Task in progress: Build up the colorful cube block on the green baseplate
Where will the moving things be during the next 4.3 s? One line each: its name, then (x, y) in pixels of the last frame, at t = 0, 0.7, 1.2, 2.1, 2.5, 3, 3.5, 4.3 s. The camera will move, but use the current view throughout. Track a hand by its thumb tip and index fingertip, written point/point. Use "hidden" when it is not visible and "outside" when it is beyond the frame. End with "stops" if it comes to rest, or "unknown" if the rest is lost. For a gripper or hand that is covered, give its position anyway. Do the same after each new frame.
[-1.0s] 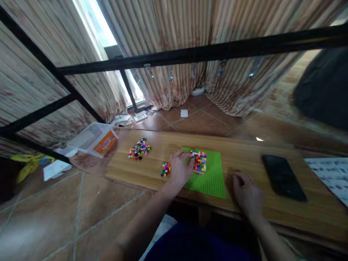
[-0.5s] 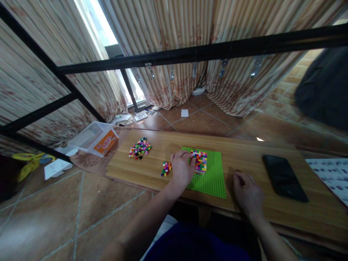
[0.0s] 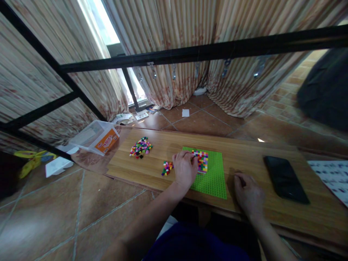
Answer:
left hand: (195, 158)/(195, 159) (193, 158)/(195, 159) (195, 159)/(195, 159) (196, 154)/(195, 151) (196, 154)/(196, 151) (165, 160)/(168, 157) (161, 165)/(166, 164) (182, 162)/(185, 160)

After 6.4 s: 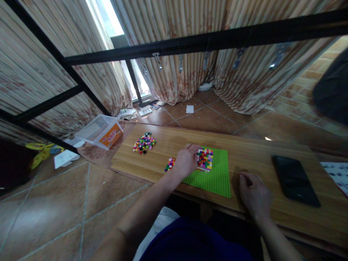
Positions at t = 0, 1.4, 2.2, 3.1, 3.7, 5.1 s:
left hand: (194, 155)/(201, 150) (199, 152)/(199, 148) (168, 161)/(173, 161) (171, 158)/(171, 161) (193, 155)/(198, 155) (195, 152)/(195, 149)

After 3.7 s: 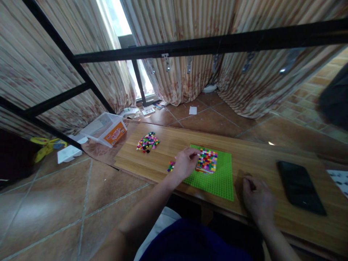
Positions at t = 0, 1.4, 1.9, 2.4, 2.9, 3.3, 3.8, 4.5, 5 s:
left hand: (197, 157)/(202, 156) (198, 153)/(199, 151) (205, 153)/(205, 149) (204, 154)/(205, 151) (191, 148)/(192, 147) (170, 159)/(174, 158) (175, 157)/(178, 160) (199, 158)/(201, 159) (199, 157)/(201, 159)

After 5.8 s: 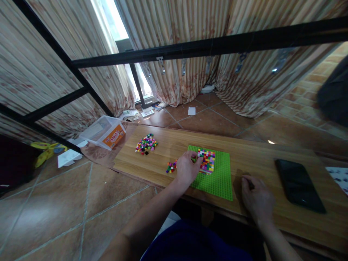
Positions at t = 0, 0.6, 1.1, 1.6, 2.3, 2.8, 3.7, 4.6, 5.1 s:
left hand: (200, 158)/(198, 158) (198, 154)/(198, 159) (199, 155)/(199, 155) (200, 155)/(199, 155) (200, 156)/(199, 154) (173, 156)/(174, 156) (170, 163)/(173, 165) (197, 158)/(196, 157) (201, 160)/(204, 159)

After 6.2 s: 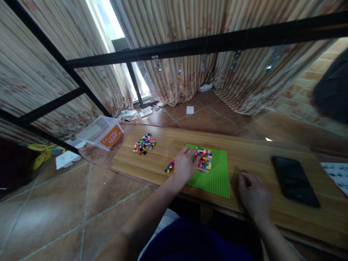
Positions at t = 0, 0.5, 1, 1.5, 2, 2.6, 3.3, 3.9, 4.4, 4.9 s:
left hand: (198, 157)/(199, 155) (204, 157)/(195, 153) (203, 157)/(195, 152) (162, 154)/(160, 154) (154, 159)/(156, 160) stops
right hand: (241, 176)/(239, 175) (241, 177)/(240, 175) (241, 177)/(240, 175) (246, 176)/(245, 175) (177, 170)/(174, 169) (173, 173)/(173, 175) (202, 158)/(202, 157) (202, 157)/(203, 156) (201, 157)/(202, 158) (201, 164)/(201, 161)

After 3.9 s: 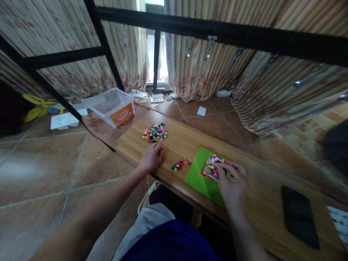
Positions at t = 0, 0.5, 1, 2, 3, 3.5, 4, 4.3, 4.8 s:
small purple toy brick: (190, 163) (190, 163) (190, 163) hidden (222, 168) (218, 167) stops
right hand: (220, 166)/(218, 165) (219, 165)/(216, 166) (220, 173)/(218, 170) (191, 164)/(189, 167) (225, 170)/(221, 169) (219, 168)/(216, 167) (221, 168)/(219, 169) (222, 169)/(219, 167) (219, 171)/(217, 167)

